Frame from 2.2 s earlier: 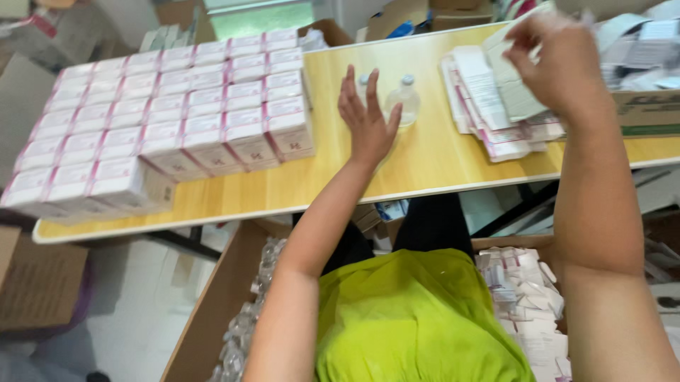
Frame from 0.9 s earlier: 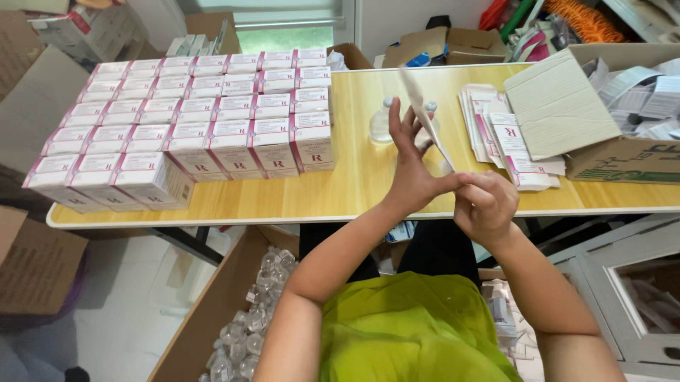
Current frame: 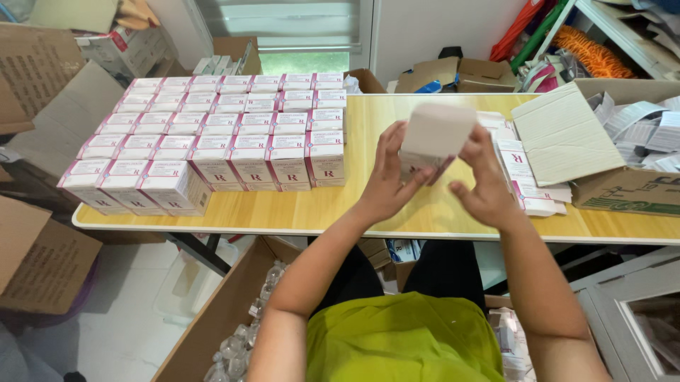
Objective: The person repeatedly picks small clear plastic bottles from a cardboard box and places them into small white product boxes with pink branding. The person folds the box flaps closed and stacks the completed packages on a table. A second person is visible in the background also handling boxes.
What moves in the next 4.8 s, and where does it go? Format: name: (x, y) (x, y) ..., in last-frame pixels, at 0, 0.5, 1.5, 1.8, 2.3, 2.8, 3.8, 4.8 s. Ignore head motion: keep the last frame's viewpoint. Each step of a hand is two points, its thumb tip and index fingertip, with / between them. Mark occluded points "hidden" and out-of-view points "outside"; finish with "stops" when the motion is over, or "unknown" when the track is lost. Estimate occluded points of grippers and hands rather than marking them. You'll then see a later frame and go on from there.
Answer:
white and pink product box: (430, 151) (420, 152) (413, 163) (406, 166) (404, 171) (406, 185) (417, 186) (417, 186)
small clear plastic bottle: (438, 149) (438, 149) (438, 149) (438, 149) (438, 149) (438, 149) (435, 144) (450, 135)
folded white paper leaflet: hidden hidden hidden hidden hidden (679, 128) (486, 114) hidden
left hand: (434, 172)/(406, 124) (411, 150)/(401, 100) (409, 160)/(398, 132) (404, 164)/(378, 133) (391, 157)/(385, 141) (387, 161)/(374, 149) (445, 134)/(438, 126) (465, 107)/(447, 110)
right hand: (446, 179)/(451, 138) (444, 145)/(442, 105) (443, 107)/(443, 76) (420, 139)/(410, 133) (443, 191)/(437, 139) (656, 133)/(672, 121) (487, 117)/(490, 105) (435, 148)/(460, 124)

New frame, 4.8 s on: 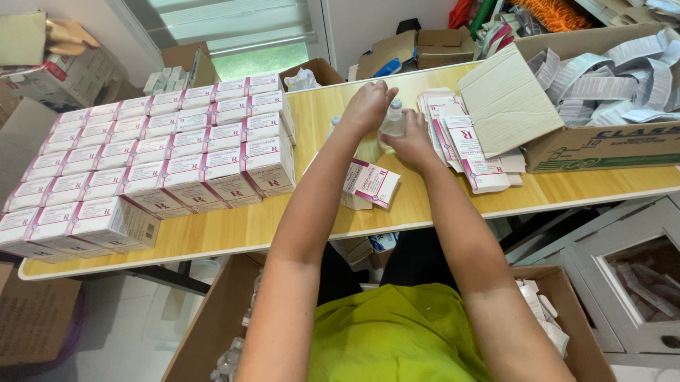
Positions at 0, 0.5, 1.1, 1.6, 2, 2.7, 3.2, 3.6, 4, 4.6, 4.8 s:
white and pink product box: (363, 181) (363, 181) (363, 181) (367, 173) (355, 177) (371, 183) (376, 198) (383, 199) stops
small clear plastic bottle: (392, 123) (394, 121) (392, 118) (387, 116) (405, 124) (388, 123) (370, 167) (381, 163) (384, 161) (378, 173) (379, 172)
folded white paper leaflet: hidden hidden hidden (384, 134) (391, 139) (375, 133) (371, 192) (370, 181) (368, 172) (365, 181) (366, 182)
left hand: (401, 93)/(386, 98) (402, 90)/(384, 101) (403, 115)/(384, 94) (388, 200)/(384, 145) (332, 185)/(333, 131) (352, 176)/(331, 137) (359, 181)/(333, 141) (375, 207)/(336, 142) (378, 203)/(335, 143) (376, 205)/(338, 149) (377, 205)/(341, 146)
right hand: (379, 139)/(401, 110) (385, 135)/(402, 100) (388, 134)/(401, 103) (376, 134)/(400, 98) (411, 148)/(395, 106) (390, 140)/(384, 103) (381, 195)/(362, 146) (394, 190)/(374, 143) (392, 187)/(378, 142) (395, 192)/(369, 155) (395, 192)/(369, 153)

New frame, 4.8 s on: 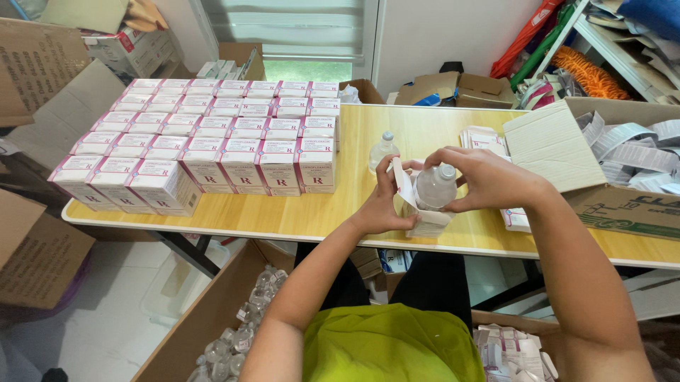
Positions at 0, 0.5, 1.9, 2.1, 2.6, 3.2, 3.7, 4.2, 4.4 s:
white and pink product box: (425, 216) (426, 217) (427, 207) (421, 203) (425, 207) (423, 204) (424, 197) (417, 196) (415, 193)
small clear plastic bottle: (436, 186) (435, 188) (434, 195) (434, 196) (433, 199) (431, 202) (427, 195) (423, 189) hidden
left hand: (419, 219)/(398, 156) (418, 221)/(398, 156) (423, 223)/(402, 166) (426, 226)/(401, 175) (425, 235)/(406, 184) (423, 226)/(402, 175) (417, 209)/(408, 149) (406, 177)/(403, 158) (396, 173)/(383, 147)
right hand: (446, 208)/(427, 167) (448, 214)/(427, 169) (447, 208)/(432, 186) (440, 213)/(427, 197) (445, 217)/(429, 201) (468, 219)/(423, 217) (451, 203)/(427, 193) (441, 174)/(445, 164) (437, 192)/(446, 170)

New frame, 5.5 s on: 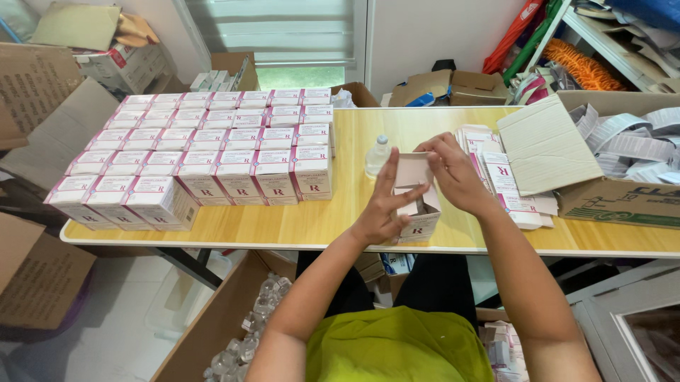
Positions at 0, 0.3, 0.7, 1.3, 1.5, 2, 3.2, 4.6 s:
white and pink product box: (415, 207) (416, 211) (420, 210) (384, 203) (283, 196) (195, 196) (200, 196) (200, 196)
small clear plastic bottle: (378, 156) (378, 156) (378, 156) (378, 156) (378, 156) (378, 156) (378, 156) (396, 166)
left hand: (411, 217)/(426, 186) (413, 213)/(400, 172) (422, 216)/(424, 192) (385, 234)/(376, 201) (284, 230)/(241, 203) (203, 218)/(159, 211) (410, 176)/(400, 139) (391, 189)/(390, 145)
right hand: (427, 152)/(417, 152) (428, 191)/(424, 181) (429, 211)/(419, 201) (393, 224)/(385, 203) (303, 215)/(294, 194) (209, 211)/(189, 188) (622, 175)/(634, 132) (410, 183)/(414, 162)

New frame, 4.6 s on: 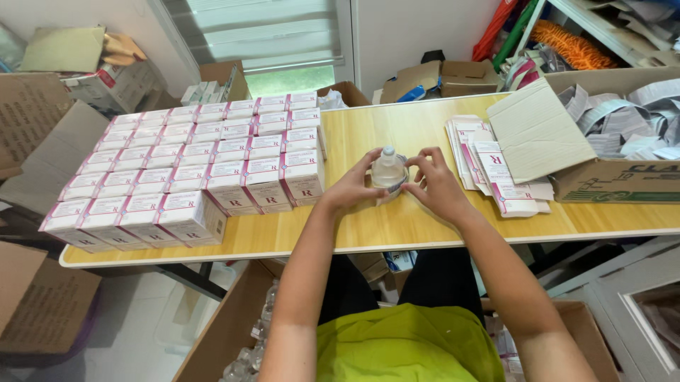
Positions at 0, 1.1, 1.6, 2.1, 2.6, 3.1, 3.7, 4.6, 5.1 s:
white and pink product box: (503, 178) (503, 178) (503, 178) (503, 178) (503, 178) (507, 187) (396, 126) (363, 194) (364, 200)
small clear plastic bottle: (388, 172) (392, 175) (399, 180) (401, 175) (414, 165) (415, 167) (423, 178) (391, 175) (391, 175)
folded white paper leaflet: hidden (653, 84) (402, 195) (401, 192) (406, 179) (402, 180) hidden hidden hidden
left hand: (384, 195)/(381, 150) (394, 187)/(385, 159) (400, 181)/(392, 160) (408, 193)/(390, 159) (401, 187)/(388, 146) (499, 166)/(475, 168) (356, 140)/(351, 144) (362, 204)/(345, 155) (365, 211)/(354, 178)
right hand: (403, 188)/(406, 167) (610, 122)/(619, 116) (409, 192)/(409, 163) (411, 192)/(412, 163) (403, 181)/(421, 151) (396, 184)/(419, 149) (404, 192)/(435, 145) (363, 186)/(368, 154) (370, 158)/(361, 154)

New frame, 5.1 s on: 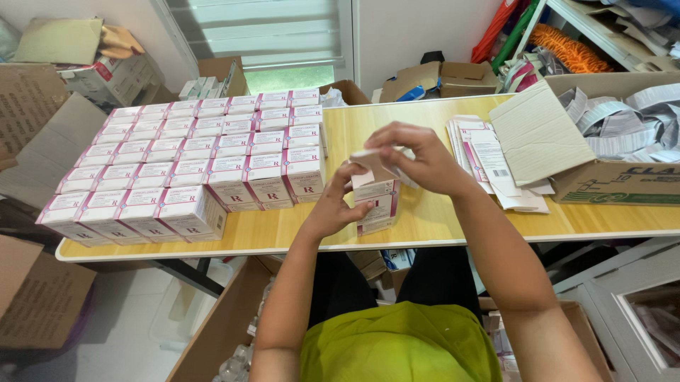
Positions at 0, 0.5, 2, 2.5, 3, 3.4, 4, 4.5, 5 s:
white and pink product box: (375, 193) (375, 200) (376, 168) (372, 180) (371, 179) (371, 179) (361, 193) stops
small clear plastic bottle: (414, 164) (414, 164) (414, 164) (414, 164) (407, 164) (400, 167) (281, 195) (289, 206) (305, 206)
folded white paper leaflet: hidden hidden hidden (408, 176) (406, 171) (405, 172) (355, 176) (359, 189) (360, 196)
left hand: (372, 205)/(362, 172) (372, 212)/(350, 165) (369, 219)/(341, 157) (382, 206)/(350, 160) (383, 209)/(346, 159) (383, 205)/(361, 166) (388, 214)/(356, 170) (386, 212)/(347, 176) (386, 213)/(348, 182)
right hand: (381, 151)/(372, 147) (379, 198)/(369, 189) (391, 199)/(391, 153) (410, 173)/(435, 114) (408, 183)/(413, 147) (409, 183)/(414, 150) (368, 191)/(370, 148) (392, 199)/(367, 161) (392, 205)/(368, 174)

